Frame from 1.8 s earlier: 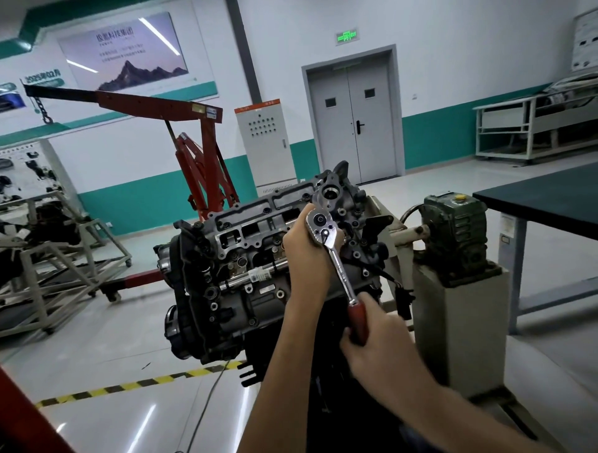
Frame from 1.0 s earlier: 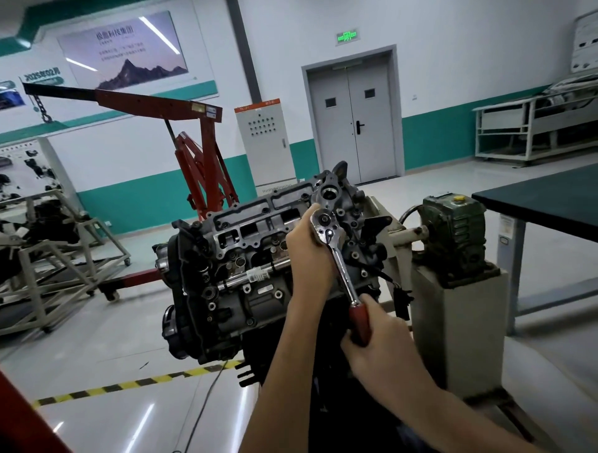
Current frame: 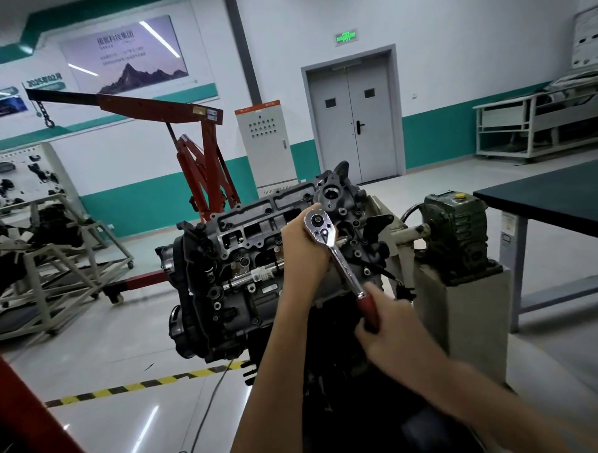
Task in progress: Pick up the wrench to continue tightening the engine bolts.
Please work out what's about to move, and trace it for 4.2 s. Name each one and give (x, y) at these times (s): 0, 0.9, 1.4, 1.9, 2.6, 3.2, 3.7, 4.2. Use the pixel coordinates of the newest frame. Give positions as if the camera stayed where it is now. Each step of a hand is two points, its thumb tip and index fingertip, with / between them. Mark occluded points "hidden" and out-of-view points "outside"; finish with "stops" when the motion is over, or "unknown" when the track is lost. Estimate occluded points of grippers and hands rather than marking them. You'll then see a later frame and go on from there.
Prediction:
chrome ratchet wrench with red handle: (344, 267) (359, 249) (332, 273) (366, 232) (365, 224) (357, 263) (352, 264) (366, 225)
right hand: (355, 324)/(355, 308) (394, 288)/(383, 272) (325, 333)/(330, 316) (405, 247)/(393, 238) (404, 233)/(394, 222) (374, 314)/(364, 290) (363, 316)/(372, 309) (406, 238)/(399, 229)

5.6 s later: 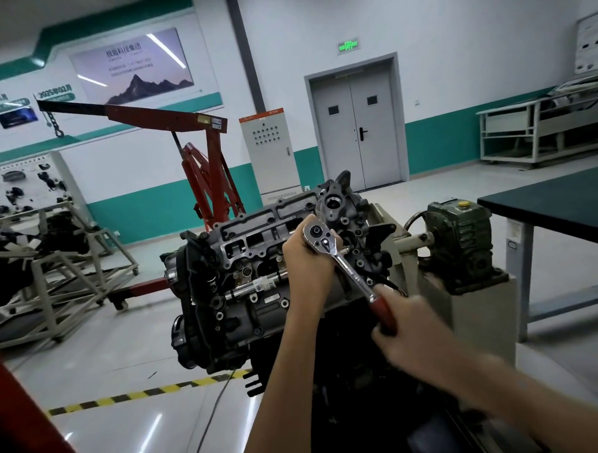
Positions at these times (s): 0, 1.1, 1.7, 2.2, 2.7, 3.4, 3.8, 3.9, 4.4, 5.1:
chrome ratchet wrench with red handle: (351, 275) (366, 231) (354, 272) (350, 279) (369, 234) (367, 247) (351, 280) (336, 290) (370, 243) (369, 238)
left hand: (332, 235)/(327, 241) (337, 234)/(328, 244) (330, 235)/(332, 244) (339, 234)/(333, 237) (338, 238)/(334, 244) (335, 240)/(330, 244) (338, 241)/(336, 238) (337, 241)/(329, 247) (342, 243)/(334, 242) (340, 246)/(335, 241)
right hand: (371, 329)/(366, 312) (407, 240)/(401, 229) (377, 322)/(369, 298) (357, 334)/(351, 308) (412, 245)/(406, 234) (407, 273)/(397, 262) (355, 340)/(359, 320) (324, 356)/(328, 337) (410, 262)/(399, 249) (412, 252)/(402, 242)

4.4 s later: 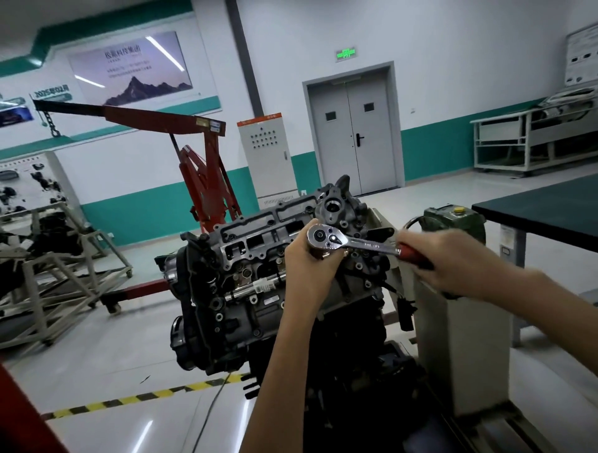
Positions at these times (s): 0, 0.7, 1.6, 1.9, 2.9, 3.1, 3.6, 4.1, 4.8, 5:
chrome ratchet wrench with red handle: (370, 246) (369, 240) (367, 242) (341, 288) (354, 281) (372, 241) (340, 287) (369, 241) (369, 238) (368, 255)
right hand: (409, 265)/(398, 252) (411, 255)/(401, 245) (408, 255)/(397, 245) (330, 355)/(335, 329) (369, 338)/(365, 317) (413, 257)/(405, 249) (337, 355)/(345, 344) (409, 257)/(398, 246) (412, 251)/(405, 242) (403, 286)/(391, 268)

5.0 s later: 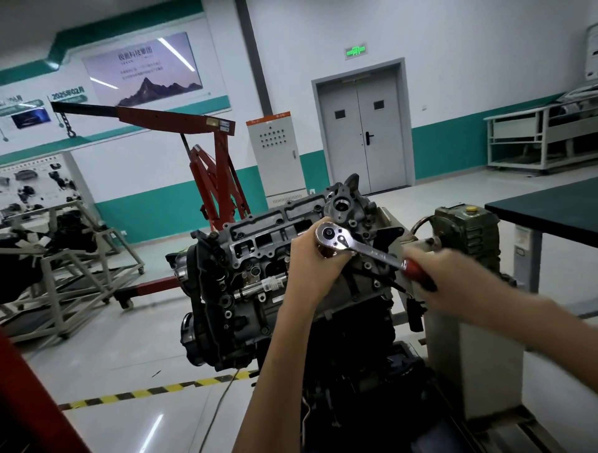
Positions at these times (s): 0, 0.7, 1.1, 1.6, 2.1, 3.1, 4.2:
chrome ratchet wrench with red handle: (377, 255) (376, 230) (338, 289) (374, 233) (347, 286) (370, 271) (377, 234)
right hand: (412, 286)/(400, 268) (414, 236)/(412, 229) (326, 357)/(329, 332) (416, 243)/(408, 236) (345, 352)/(343, 333) (395, 322)/(387, 303) (418, 246)/(412, 237)

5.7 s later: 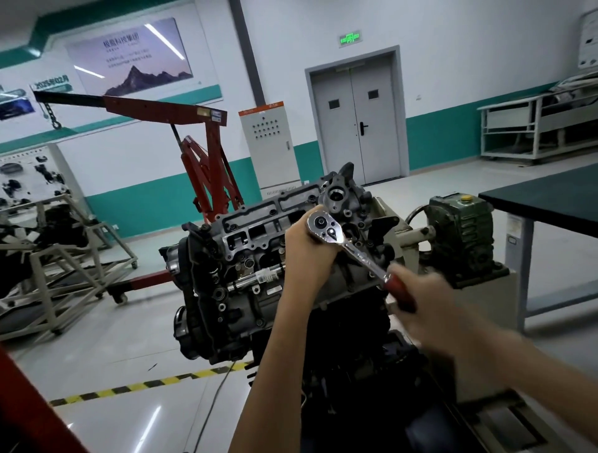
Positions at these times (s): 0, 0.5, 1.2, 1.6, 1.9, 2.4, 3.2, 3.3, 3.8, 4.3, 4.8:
chrome ratchet wrench with red handle: (363, 259) (359, 265) (373, 241) (356, 269) (375, 220) (344, 277) (337, 279) (348, 275) (371, 254) (371, 250) (355, 270)
left hand: (337, 235)/(331, 236) (339, 232)/(337, 229) (339, 232)/(336, 233) (334, 234)/(335, 233) (340, 232)/(344, 229) (335, 231)/(334, 231) (336, 234)/(331, 235) (333, 235)/(329, 237) (342, 234)/(337, 230) (334, 235)/(330, 237) (338, 232)/(337, 228)
right hand: (390, 307)/(383, 288) (375, 321)/(374, 299) (413, 273)/(399, 258) (371, 328)/(364, 312) (418, 228)/(413, 220) (342, 343)/(342, 328) (330, 346)/(333, 332) (356, 337)/(352, 317) (400, 293)/(390, 275) (408, 294)/(391, 276) (364, 330)/(369, 318)

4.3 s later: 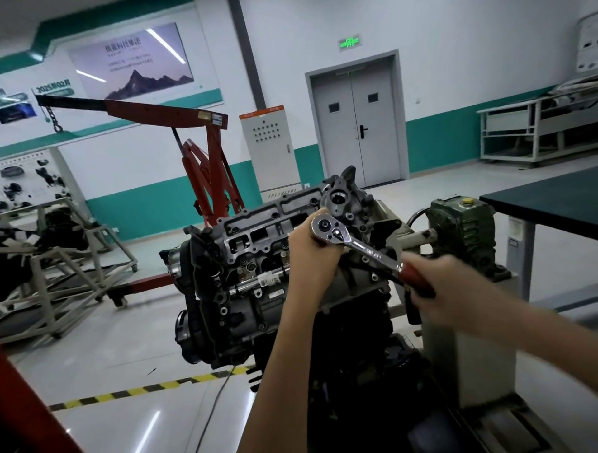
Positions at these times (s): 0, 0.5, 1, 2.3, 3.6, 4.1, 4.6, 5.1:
chrome ratchet wrench with red handle: (374, 254) (359, 274) (375, 227) (342, 282) (376, 238) (368, 264) (357, 272) (372, 226)
left hand: (336, 238)/(333, 241) (341, 235)/(340, 232) (344, 235)/(344, 232) (341, 234)/(336, 235) (344, 241)/(345, 232) (341, 243)/(337, 241) (341, 240)/(337, 237) (342, 238)/(341, 232)
right hand: (411, 298)/(394, 280) (368, 335)/(373, 323) (423, 242)/(410, 230) (333, 353)/(340, 343) (420, 259)/(408, 248) (396, 311)/(387, 288) (374, 328)/(377, 314) (417, 232)/(413, 223)

